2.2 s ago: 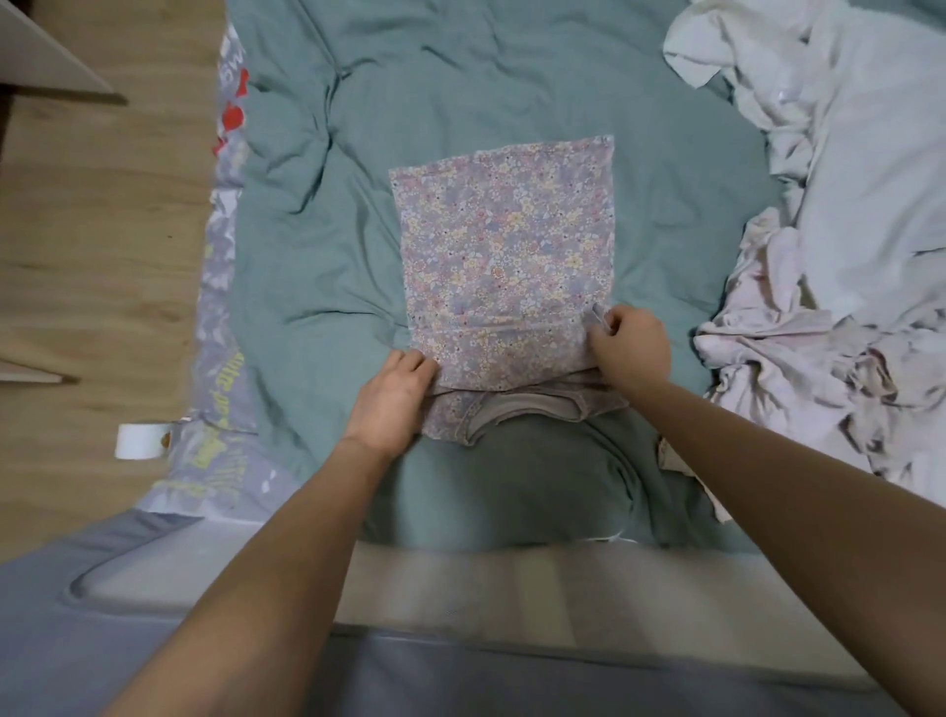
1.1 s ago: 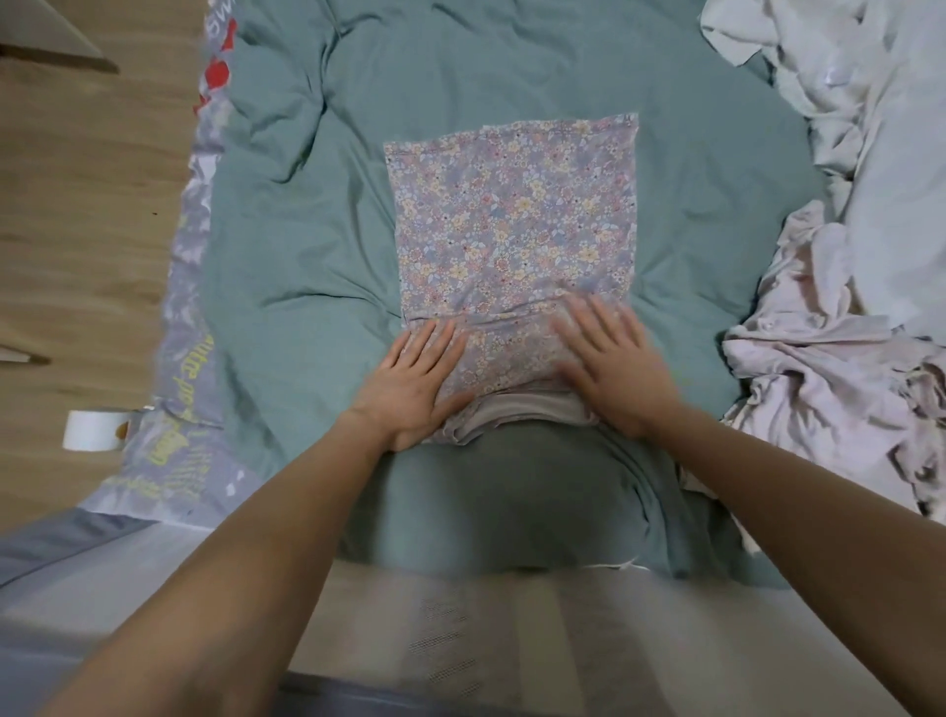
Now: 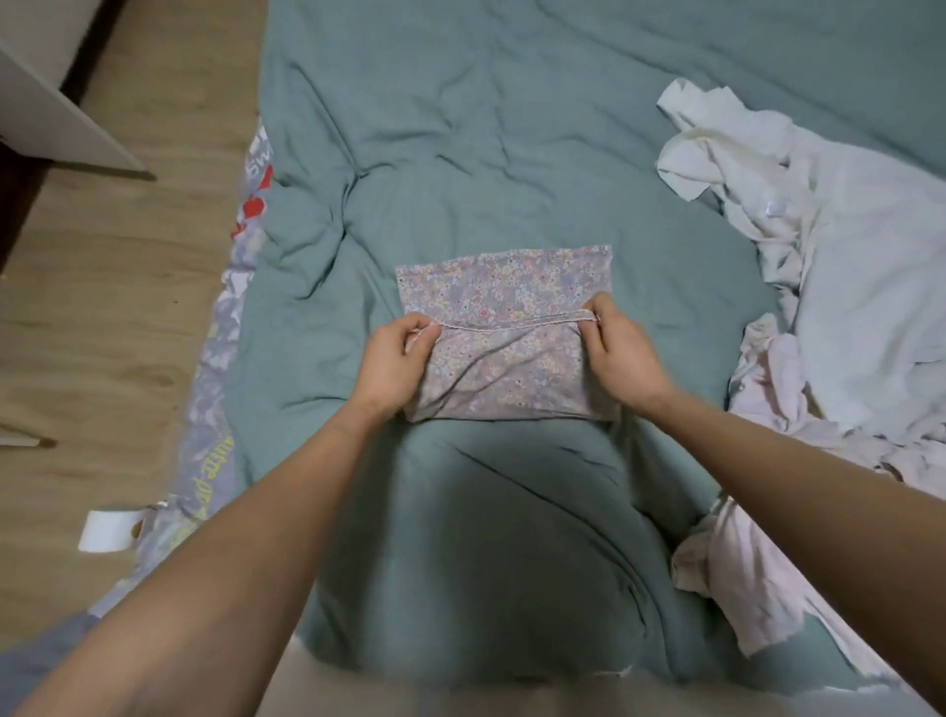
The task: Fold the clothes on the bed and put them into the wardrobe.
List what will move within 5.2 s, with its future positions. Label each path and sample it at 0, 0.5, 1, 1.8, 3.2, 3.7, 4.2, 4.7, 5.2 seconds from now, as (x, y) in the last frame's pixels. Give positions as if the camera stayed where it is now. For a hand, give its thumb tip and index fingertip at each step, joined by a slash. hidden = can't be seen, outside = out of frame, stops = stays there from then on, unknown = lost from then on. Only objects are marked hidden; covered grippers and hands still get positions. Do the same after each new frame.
lilac floral shirt: (507, 340) (499, 317) (502, 317) (511, 340) (456, 368) outside hidden hidden hidden
left hand: (436, 329)/(440, 340) (428, 256)/(427, 265) (406, 346)/(400, 362) (409, 398)/(413, 399) (313, 338)/(330, 356) outside unknown
right hand: (581, 319)/(586, 322) (555, 238)/(563, 243) (608, 332)/(630, 327) (630, 368)/(629, 366) (553, 270)/(555, 284) outside unknown

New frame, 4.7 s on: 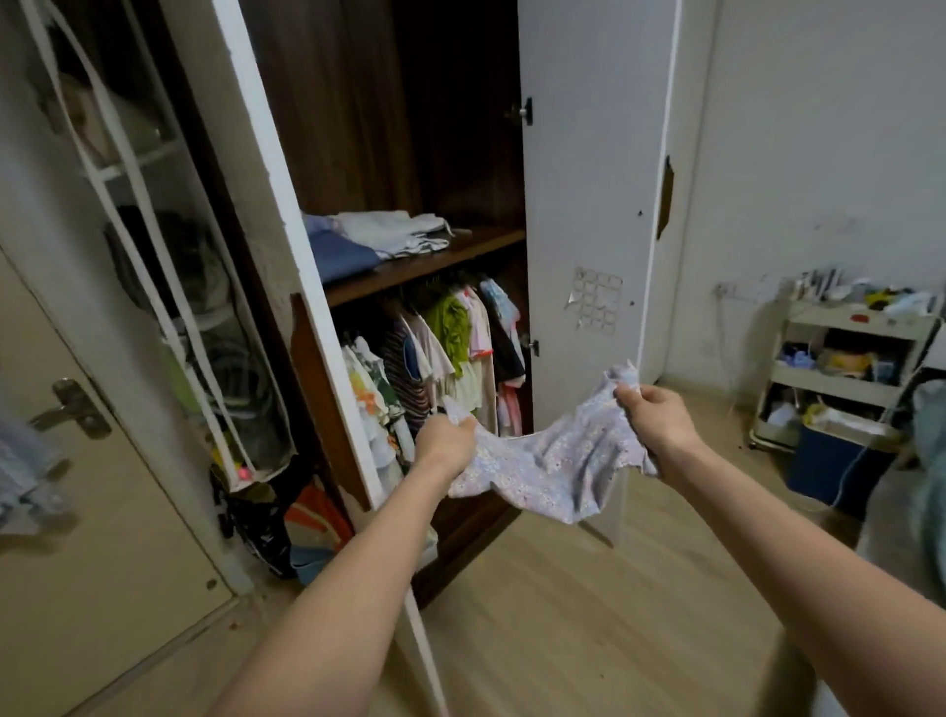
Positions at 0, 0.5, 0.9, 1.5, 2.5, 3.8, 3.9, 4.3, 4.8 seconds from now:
lilac floral shirt: (547, 466) (549, 293) (501, 242) (429, 224) (460, 232) (471, 219) (471, 219) hidden hidden
left hand: (469, 412)/(449, 418) (513, 273)/(505, 285) (461, 227)/(461, 240) (390, 211)/(384, 223) (454, 232)/(434, 230) (580, 272)/(581, 277) (617, 291)/(618, 297) (873, 437)/(878, 444) outside
right hand: (622, 388)/(614, 407) (572, 247)/(569, 262) (530, 206)/(528, 211) (453, 196)/(451, 199) (457, 230)/(454, 225) (604, 283)/(605, 288) (654, 303)/(656, 309) outside outside

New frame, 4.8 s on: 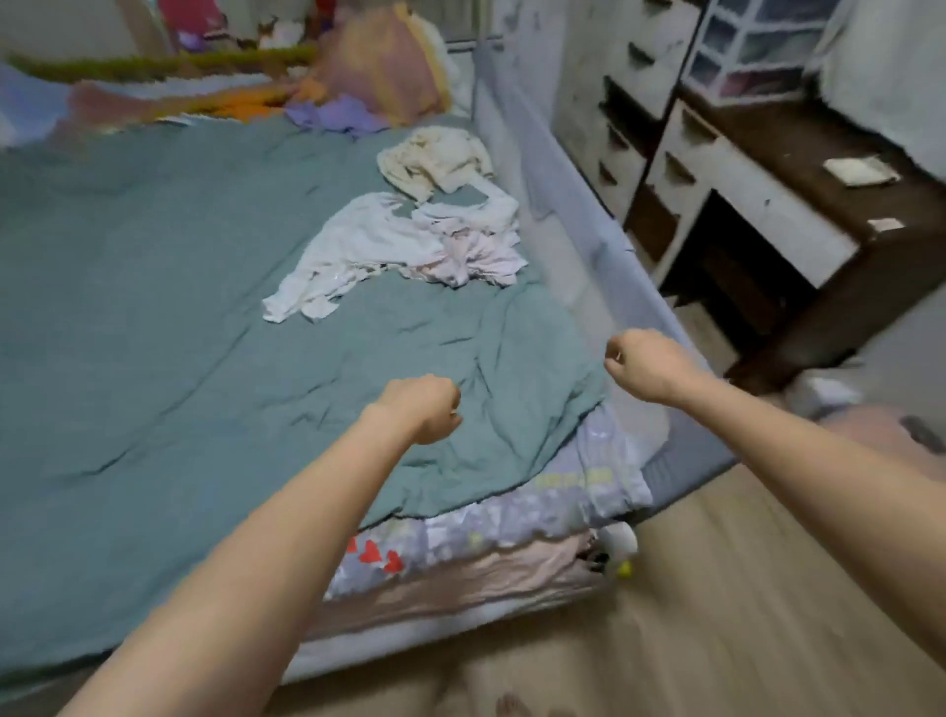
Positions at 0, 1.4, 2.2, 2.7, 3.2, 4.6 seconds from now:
pale pink long-sleeved shirt: (461, 262) (461, 262) (461, 262) (461, 262) (467, 212) (449, 111)
left hand: (459, 410)/(450, 404) (726, 189)/(710, 195) (479, 214)/(471, 224) (487, 267)/(473, 279) (478, 210)/(455, 242) (419, 83)/(446, 61)
right hand: (612, 356)/(616, 364) (800, 172)/(794, 179) (500, 144)/(498, 148) (475, 249)/(440, 250) (456, 212)/(447, 210) (425, 86)/(406, 96)

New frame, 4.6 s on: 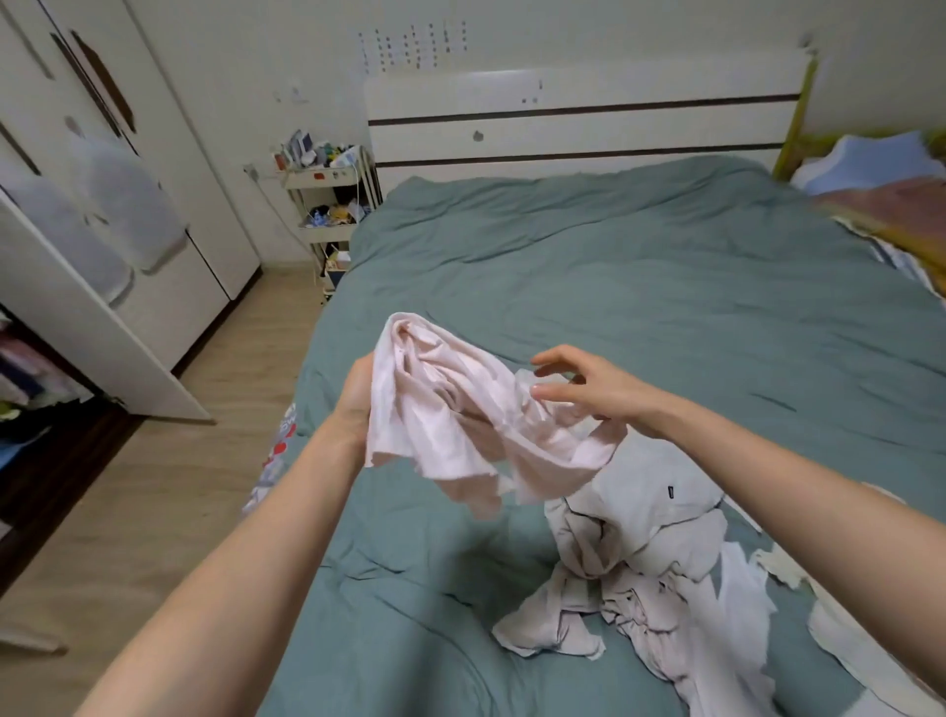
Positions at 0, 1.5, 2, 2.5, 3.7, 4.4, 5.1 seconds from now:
pale pink long-sleeved shirt: (473, 421) (491, 454) (511, 461) (488, 433) (494, 475) stops
left hand: (415, 342)/(433, 365) (498, 363)/(491, 373) (423, 457)/(405, 451) (419, 376)/(411, 381) (450, 397)/(445, 407) (486, 422)/(476, 423) (481, 414)/(476, 402)
right hand: (532, 386)/(532, 369) (524, 369)/(520, 364) (548, 345)/(553, 351) (570, 382)/(579, 378) (498, 423)/(513, 420) (526, 416)/(523, 422) (496, 403)/(504, 400)

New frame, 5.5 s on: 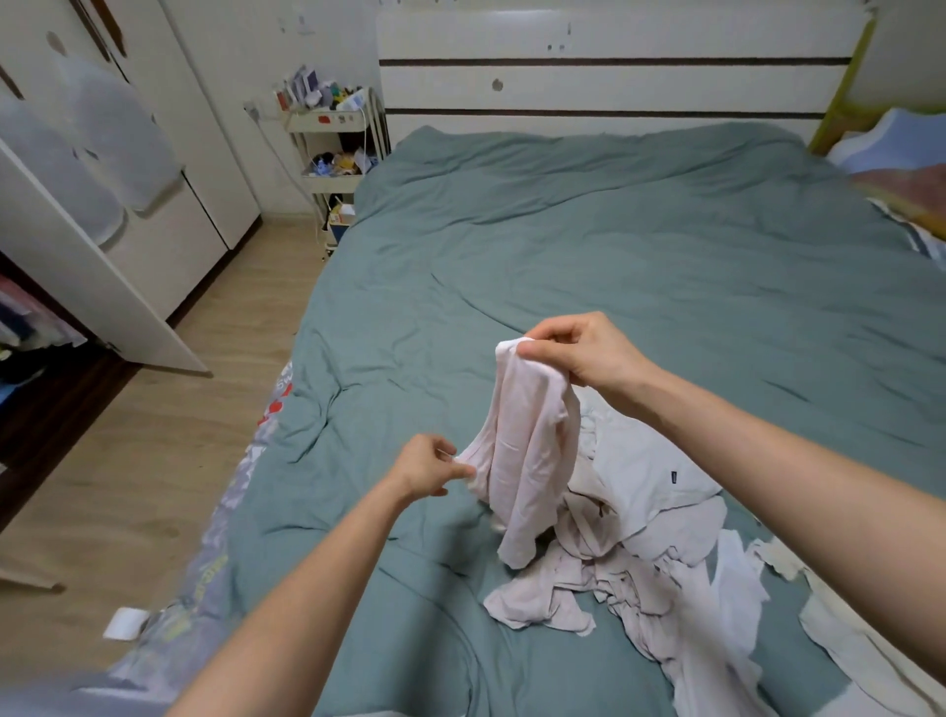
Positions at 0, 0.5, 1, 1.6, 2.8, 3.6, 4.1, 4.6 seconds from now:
pale pink long-sleeved shirt: (529, 444) (516, 453) (478, 402) (492, 418) (506, 434) (378, 459) (361, 598) (432, 503)
left hand: (476, 470)/(462, 457) (410, 398)/(410, 412) (362, 335)/(372, 338) (349, 360)/(362, 365) (341, 361)/(356, 357) (234, 399)/(240, 391) (272, 453)/(244, 472) (371, 420)/(380, 421)
right hand: (519, 349)/(520, 354) (597, 365)/(600, 375) (588, 331)/(589, 341) (589, 302)/(593, 307) (600, 373)/(599, 370) (517, 378)/(511, 369) (480, 456)/(463, 460) (501, 406)/(500, 411)

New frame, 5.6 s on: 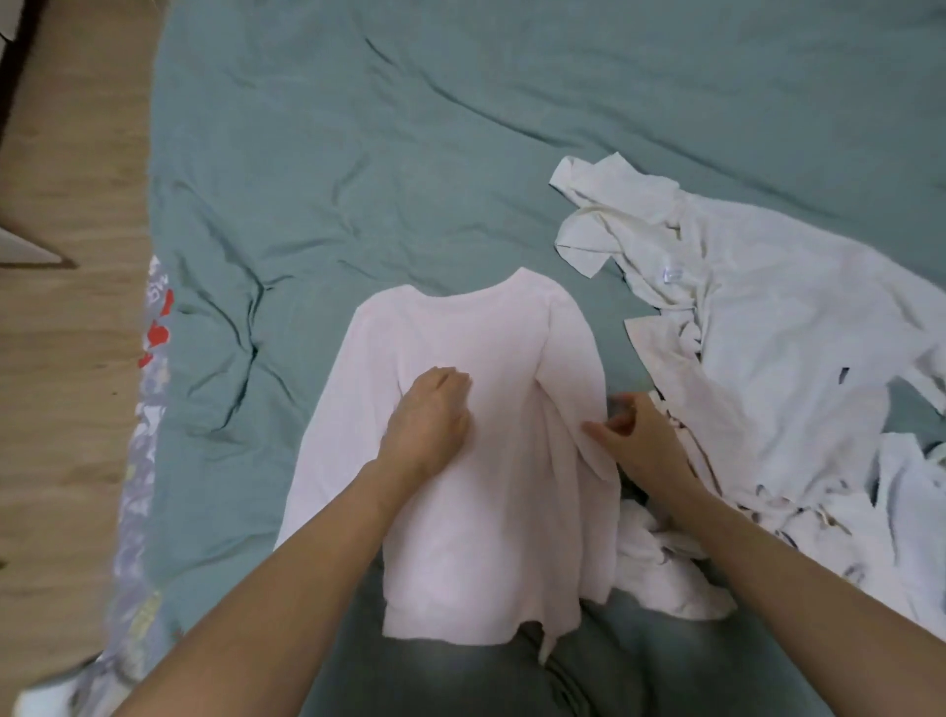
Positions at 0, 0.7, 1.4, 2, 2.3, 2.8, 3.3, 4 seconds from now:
pale pink long-sleeved shirt: (480, 451) (491, 447) (493, 464) (497, 471) (491, 464) (493, 472) (501, 470) (488, 467)
crumpled beige-pink garment: (717, 540) (717, 540) (769, 544) (765, 559) stops
left hand: (458, 409)/(457, 394) (528, 474)/(519, 418) (562, 578)/(556, 590) (538, 559)/(540, 589) (499, 543)/(507, 557) (531, 579)/(533, 587) (428, 611)/(426, 607) (384, 618)/(395, 611)
right hand: (582, 425)/(608, 409) (725, 442)/(718, 430) (700, 603)/(684, 570) (596, 577)/(603, 575) (548, 601)/(582, 567) (602, 568)/(595, 566) (655, 612)/(645, 608) (589, 596)/(580, 585)

